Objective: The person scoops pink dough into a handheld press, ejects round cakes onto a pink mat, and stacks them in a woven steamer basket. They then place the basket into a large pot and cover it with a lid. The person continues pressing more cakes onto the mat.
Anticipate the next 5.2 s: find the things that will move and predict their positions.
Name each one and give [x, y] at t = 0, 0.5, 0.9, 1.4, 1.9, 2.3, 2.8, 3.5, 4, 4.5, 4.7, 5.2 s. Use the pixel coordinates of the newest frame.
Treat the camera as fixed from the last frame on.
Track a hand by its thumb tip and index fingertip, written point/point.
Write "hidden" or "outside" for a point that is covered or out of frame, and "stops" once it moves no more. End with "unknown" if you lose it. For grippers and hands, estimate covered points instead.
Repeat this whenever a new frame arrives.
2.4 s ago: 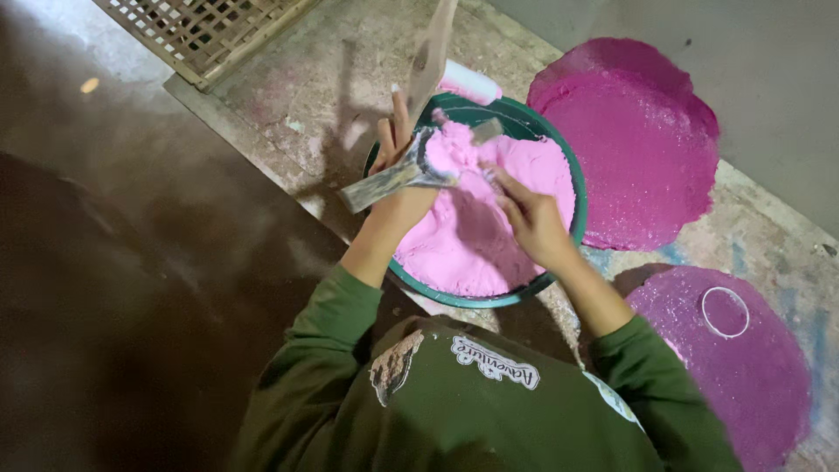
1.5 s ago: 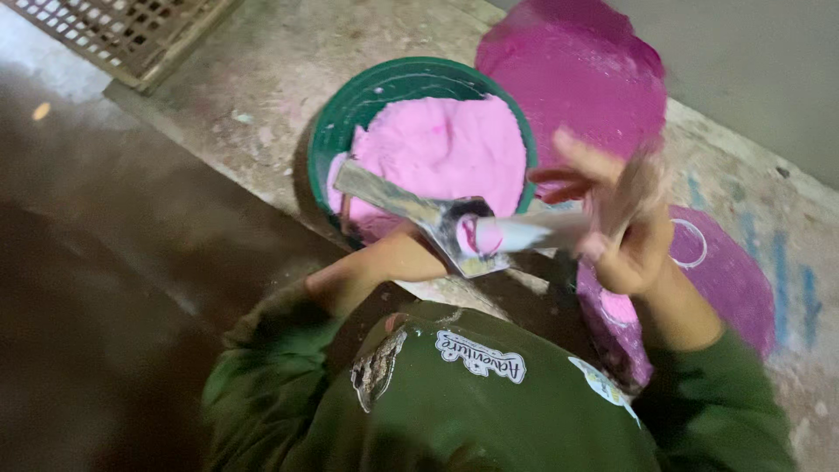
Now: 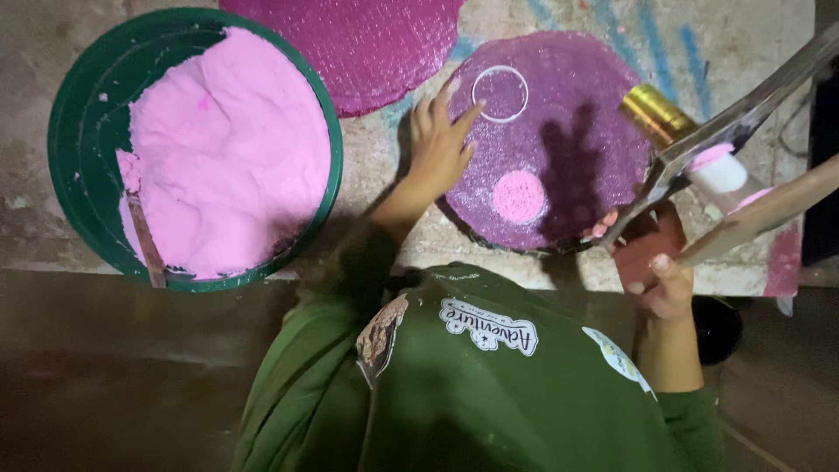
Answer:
wooden dough press with brass barrel: [708, 177] [705, 197] [544, 177] [520, 146] [483, 141] [503, 123] [490, 133] [484, 106] [619, 101] [616, 101] [537, 108] [493, 78]
white ring mold: [499, 93] [477, 157] [473, 159] [469, 162] [469, 162] [469, 162] [469, 162] [469, 162] [471, 162] [487, 109] stops
left hand: [471, 146]/[479, 106] [462, 192]/[471, 183] [447, 120]/[481, 100] [420, 84]/[433, 55] [371, 74]/[387, 78] [406, 49]/[418, 58] [397, 64]/[409, 71] [384, 42]/[414, 40] [472, 201]/[473, 119] [503, 109]/[486, 55] [440, 18]/[493, 23] [377, 14]/[413, 34]
right hand: [656, 261]/[641, 191] [649, 276]/[643, 214] [614, 231]/[552, 243] [583, 162]/[581, 194] [521, 159]/[545, 203] [536, 144]/[559, 170] [529, 151]/[552, 192] [531, 143]/[531, 160] [667, 156]/[604, 148] [658, 147]/[601, 171] [594, 124]/[575, 173] [533, 86]/[555, 135]

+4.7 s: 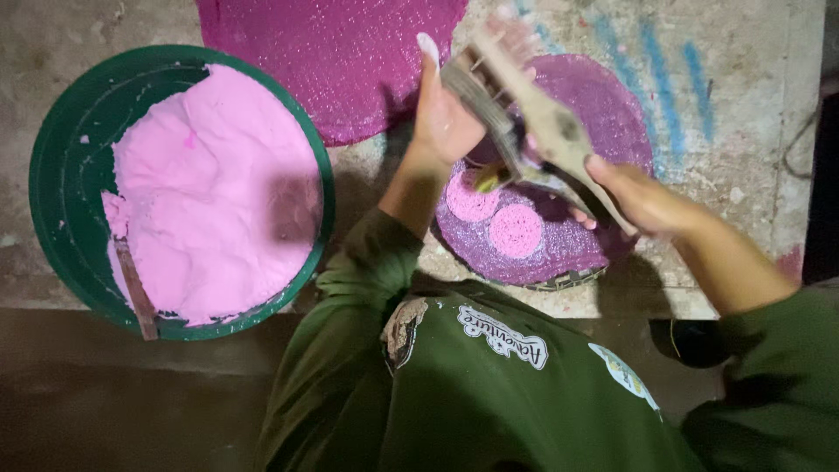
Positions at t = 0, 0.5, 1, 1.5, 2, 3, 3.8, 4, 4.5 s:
wooden dough press with brass barrel: [537, 138] [491, 107] [491, 88] [502, 86] [508, 78] [690, 141] [422, 430] [355, 401] [72, 231]
thin wooden spatula: [134, 286] [134, 286] [134, 286] [134, 286] [134, 286] [134, 286] [134, 286] [134, 286] [120, 242]
white ring mold: [485, 137] [484, 137] [484, 137] [484, 137] [484, 137] [506, 112] [533, 75] stops
left hand: [435, 47]/[491, 50] [369, 42]/[407, 62] [381, 13]/[416, 37] [394, 22]/[427, 39] [405, 19]/[448, 25] [516, 150]/[498, 58] [424, 362]/[428, 334] [306, 355]/[319, 326] [138, 254]/[174, 235]
right hand: [597, 156]/[577, 201] [533, 118]/[556, 163] [532, 105]/[547, 120] [545, 100]/[564, 129] [554, 95]/[568, 123] [700, 195]/[650, 197] [500, 445]/[508, 364] [413, 420]/[427, 359] [64, 142]/outside

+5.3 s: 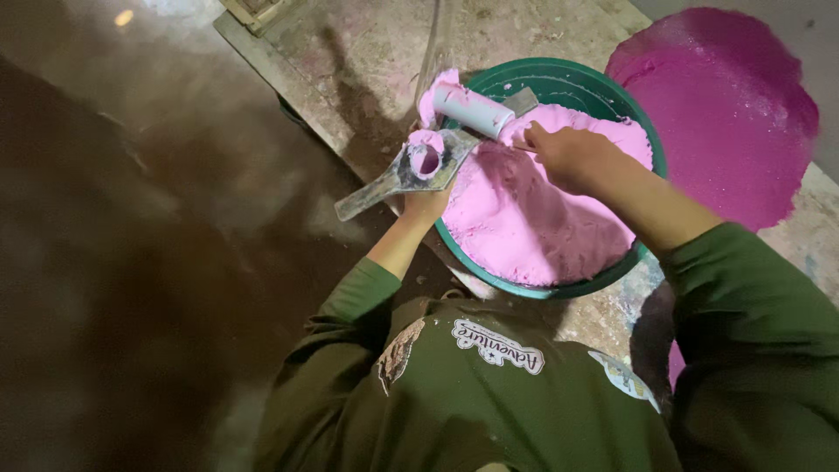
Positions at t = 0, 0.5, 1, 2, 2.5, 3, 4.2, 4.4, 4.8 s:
wooden dough press with brass barrel: [430, 144] [436, 151] [496, 177] [486, 162] [475, 140] [481, 158] [493, 103] [434, 45] [670, 250]
thin wooden spatula: [520, 144] [505, 192] [598, 206] [597, 183] [608, 164] [589, 180] [534, 163] [512, 182] [479, 198]
left hand: [453, 168]/[451, 150] [458, 174]/[452, 150] [515, 199]/[512, 135] [506, 190]/[518, 148] [494, 168]/[494, 138] [502, 179]/[520, 143] [502, 116]/[471, 45] [465, 79]/[449, 61] [596, 273]/[610, 270]
right hand: [536, 157]/[533, 141] [530, 204]/[505, 189] [641, 223]/[617, 215] [676, 222]/[667, 208] [680, 200]/[671, 191] [657, 212]/[646, 194] [554, 195]/[552, 161] [534, 216]/[521, 188] outside/[818, 140]

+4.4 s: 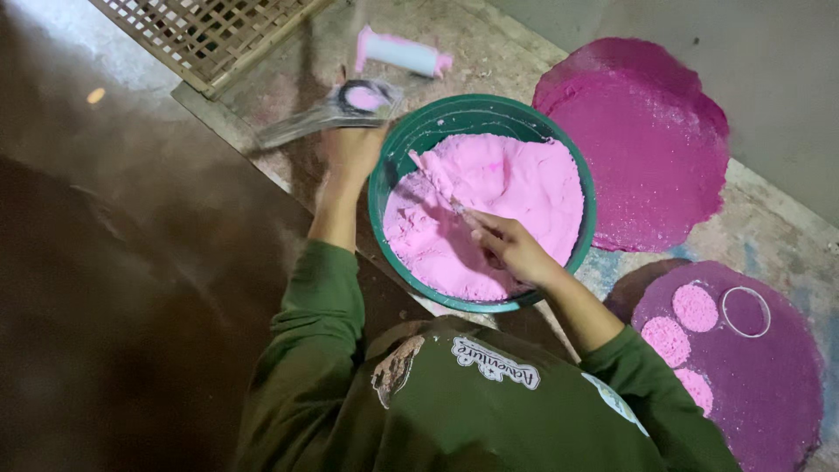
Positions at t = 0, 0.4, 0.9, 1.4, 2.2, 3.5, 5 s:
wooden dough press with brass barrel: [361, 92] [584, 248] [618, 375] outside outside [727, 375] [702, 339]
thin wooden spatula: [455, 206] [428, 230] stops
purple mesh mat on woven tray: [734, 361] [734, 361] [734, 361] [743, 391] [680, 376] [703, 381] [703, 381]
left hand: [392, 118]/[378, 104] [531, 280]/[547, 275] [589, 388]/[627, 367] [776, 337]/[792, 317] [606, 374]/[602, 348] [679, 264]/[697, 279] [651, 249]/[658, 259]
right hand: [474, 234]/[461, 210] [702, 207]/[673, 138] [664, 427]/[706, 412] outside outside [775, 423]/[728, 446] [735, 375]/[725, 413]

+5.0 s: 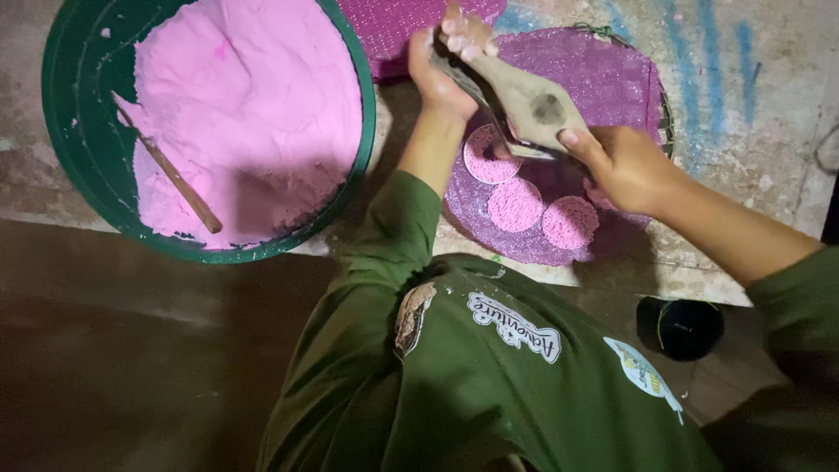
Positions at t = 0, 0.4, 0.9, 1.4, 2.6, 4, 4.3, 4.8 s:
wooden dough press with brass barrel: [524, 111] [520, 102] [667, 140] [732, 195] [740, 233] [582, 134] [594, 155] [516, 241]
white ring mold: [493, 153] [493, 153] [498, 159] [494, 163] [562, 167] [558, 160] stops
left hand: [426, 28]/[443, 36] [419, 11]/[438, 20] [513, 174]/[508, 134] [514, 145]/[514, 147] [550, 194]/[576, 118] [482, 18]/[513, 59] [500, 55]/[529, 85] [562, 295]/[581, 234]
right hand: [563, 135]/[579, 176] [559, 133]/[568, 149] [693, 223]/[633, 186] [745, 271]/[688, 221] [750, 304]/[698, 258] [623, 160]/[624, 175] [640, 175]/[643, 196] [642, 316]/[689, 224]

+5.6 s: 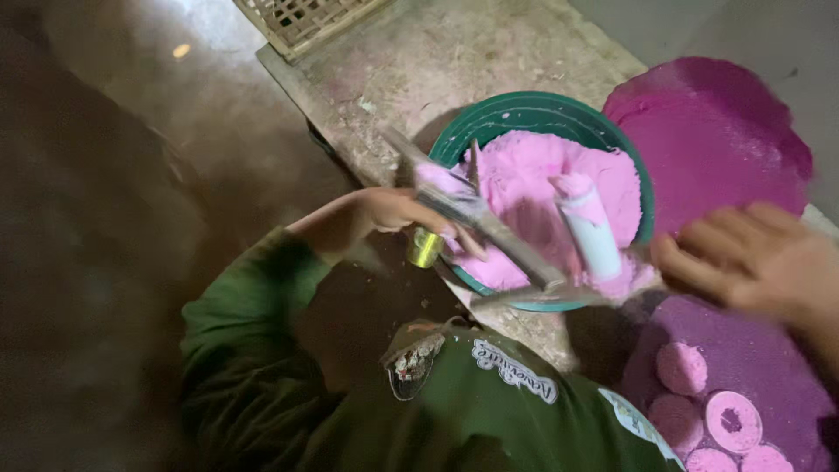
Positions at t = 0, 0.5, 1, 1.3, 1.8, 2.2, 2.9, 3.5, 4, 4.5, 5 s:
wooden dough press with brass barrel: [505, 236] [429, 122] [417, 131] [423, 145] [429, 138] [496, 181] [481, 177] [488, 179] [476, 162] [479, 134] [428, 71]
thin wooden spatula: [473, 164] [473, 164] [471, 160] [495, 162] [527, 202] [521, 190] [550, 186] [565, 173] [576, 182] [532, 213] [524, 238]
left hand: [452, 238]/[484, 242] [443, 157]/[444, 141] [435, 166]/[436, 163] [438, 174]/[440, 171] [456, 158]/[444, 133] [517, 215]/[512, 160] [499, 202]/[496, 164] [510, 207]/[506, 160] [496, 192]/[493, 136] [487, 156]/[485, 103] [456, 110]/[445, 95]
right hand: [663, 266]/[645, 239] [487, 203]/[522, 143] [503, 217]/[507, 179] [531, 180]/[536, 181] [577, 228]/[565, 221] [563, 211]/[561, 198] [617, 238]/[600, 217] [617, 236]/[600, 214] [596, 228]/[594, 212] [545, 242]/[544, 210] [522, 259]/[516, 223]

